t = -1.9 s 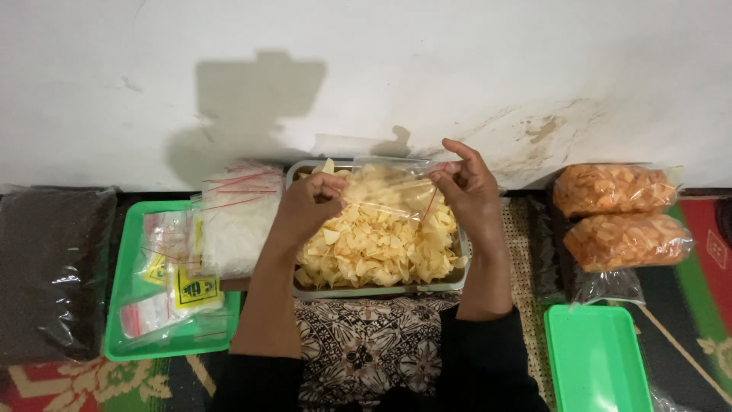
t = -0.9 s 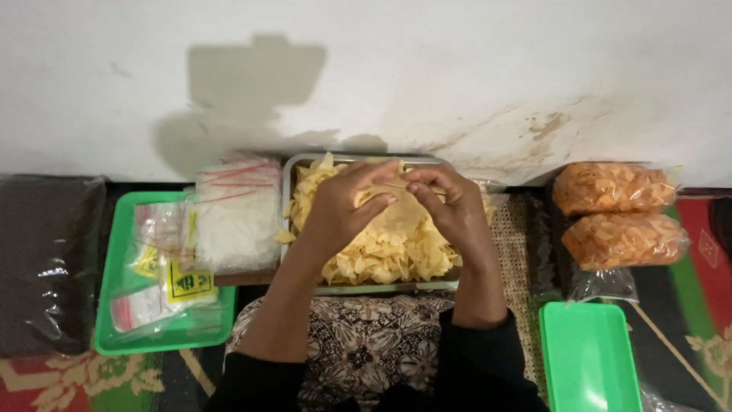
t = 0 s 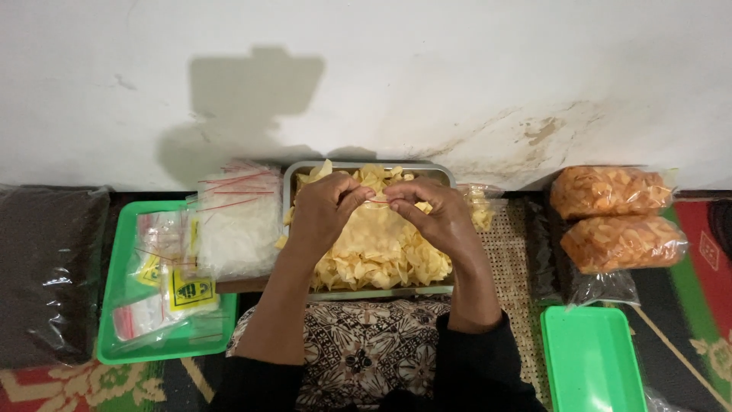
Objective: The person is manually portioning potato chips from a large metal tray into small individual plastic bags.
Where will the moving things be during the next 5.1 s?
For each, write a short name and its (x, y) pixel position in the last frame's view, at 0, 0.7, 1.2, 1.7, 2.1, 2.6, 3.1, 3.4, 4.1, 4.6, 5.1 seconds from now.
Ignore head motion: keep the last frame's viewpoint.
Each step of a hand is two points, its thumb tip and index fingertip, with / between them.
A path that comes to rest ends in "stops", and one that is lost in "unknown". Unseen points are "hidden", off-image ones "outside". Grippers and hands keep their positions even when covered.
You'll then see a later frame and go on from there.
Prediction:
small clear zip bag with red seal: (376, 227) (378, 230) (379, 235) (375, 226) (382, 215) (386, 196) (378, 192) (319, 169) (340, 177) (372, 185) (384, 197)
pale yellow potato chip: hidden hidden hidden hidden hidden hidden hidden hidden (348, 215) (412, 182) (387, 188)
left hand: (370, 190)/(360, 200) (373, 202)/(378, 190) (369, 207)/(380, 201) (370, 201)/(369, 201) (375, 188)/(360, 196) (379, 189)/(386, 185) (365, 182)/(376, 178) (299, 169)/(313, 155) (318, 177)/(330, 165) (357, 183)/(364, 176) (373, 191)/(381, 184)
right hand: (393, 207)/(387, 194) (396, 206)/(394, 200) (396, 205)/(394, 200) (395, 219)/(390, 210) (399, 204)/(393, 202) (406, 204)/(394, 204) (405, 204)/(385, 201) (384, 201)/(378, 199) (351, 227)/(345, 217) (417, 188)/(414, 179) (402, 187)/(394, 188)

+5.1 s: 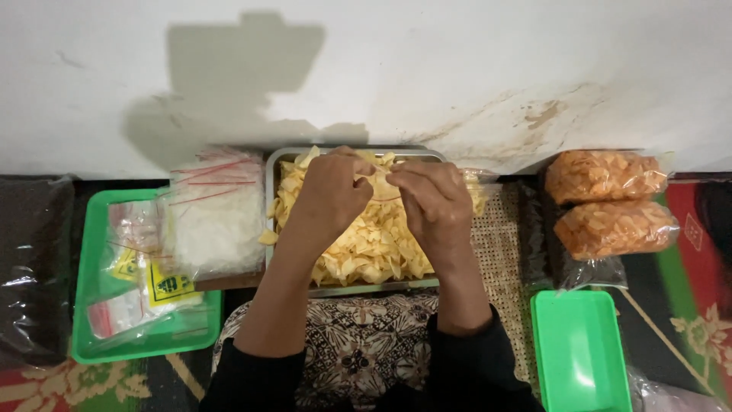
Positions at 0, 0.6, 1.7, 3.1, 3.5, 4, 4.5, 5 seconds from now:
left hand: (369, 180)/(377, 171) (359, 175)/(368, 162) stops
right hand: (402, 176)/(393, 178) (415, 191)/(406, 188) (402, 170)/(404, 162) (396, 212)/(400, 205) (418, 192)/(416, 188) (410, 169)/(402, 160) (397, 214)/(399, 203) (392, 216)/(398, 206)

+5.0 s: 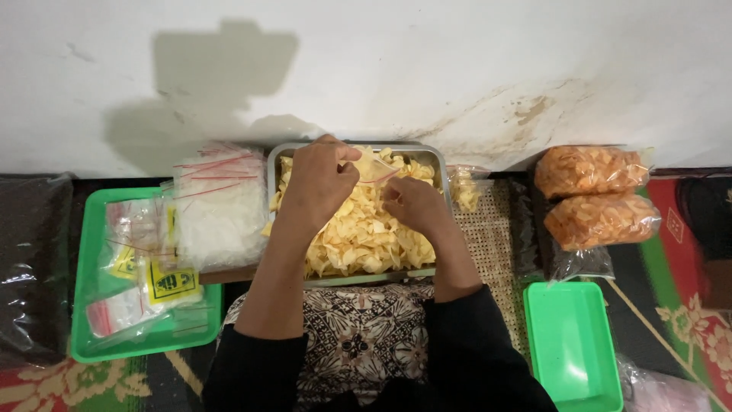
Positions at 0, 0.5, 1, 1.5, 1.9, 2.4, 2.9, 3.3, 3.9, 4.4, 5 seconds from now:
right hand: (386, 210)/(391, 201) (414, 191)/(417, 186) (382, 168)/(378, 163) (379, 223)/(377, 207) (371, 230)/(367, 206) (368, 226)/(366, 206) (366, 216)/(366, 204) (375, 210)/(378, 201) (375, 170)/(371, 161) (408, 175)/(402, 170) (370, 219)/(367, 201)

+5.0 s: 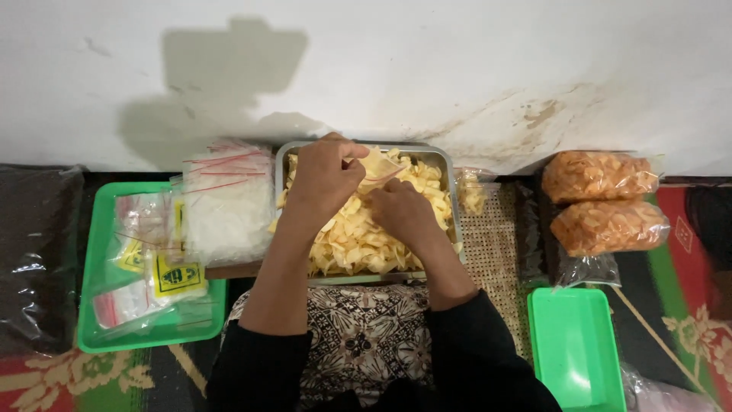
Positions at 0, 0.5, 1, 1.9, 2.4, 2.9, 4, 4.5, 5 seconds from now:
right hand: (376, 218)/(373, 199) (378, 218)/(373, 200) (367, 224)/(365, 201) (386, 209)/(383, 205) (388, 205)/(390, 201) (403, 206)/(403, 199) (391, 172)/(385, 167) (373, 171)/(375, 167) (405, 153)/(400, 145)

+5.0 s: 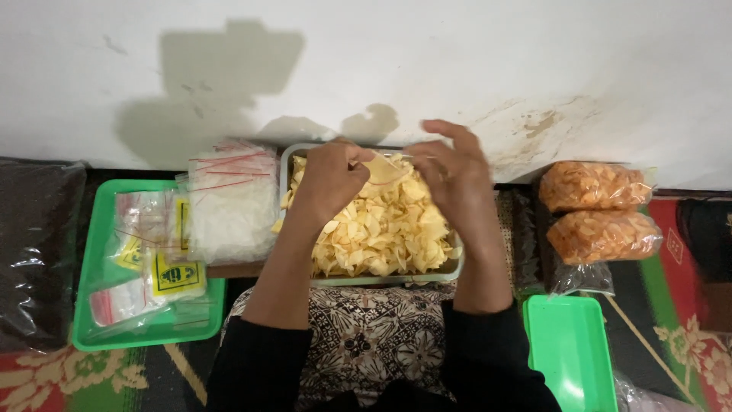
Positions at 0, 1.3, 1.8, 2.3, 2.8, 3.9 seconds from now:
pale yellow potato chip: hidden hidden (391, 197) (440, 171) (386, 171) hidden
right hand: (411, 159)/(406, 151) (379, 217)/(384, 212) (392, 211)/(397, 204) (443, 180)/(451, 176) (393, 178)/(398, 179) (396, 222)/(399, 210)

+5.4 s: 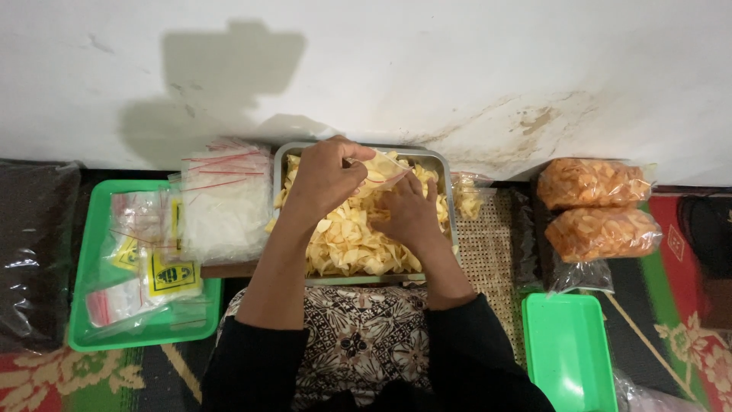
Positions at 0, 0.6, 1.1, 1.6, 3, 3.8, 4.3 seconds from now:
pale yellow potato chip: hidden hidden (407, 190) (375, 175) hidden hidden hidden
left hand: (359, 171)/(370, 156) (358, 171)/(370, 156) (358, 172)/(370, 157) (359, 173)/(369, 157) (355, 171)/(368, 155) (363, 173)/(373, 157) (377, 185)/(387, 171)
right hand: (371, 225)/(384, 210) (391, 208)/(393, 202) (417, 189)/(413, 185) (387, 178)/(378, 168) (405, 201)/(401, 182) (404, 175)/(406, 171) (390, 184)/(394, 185)

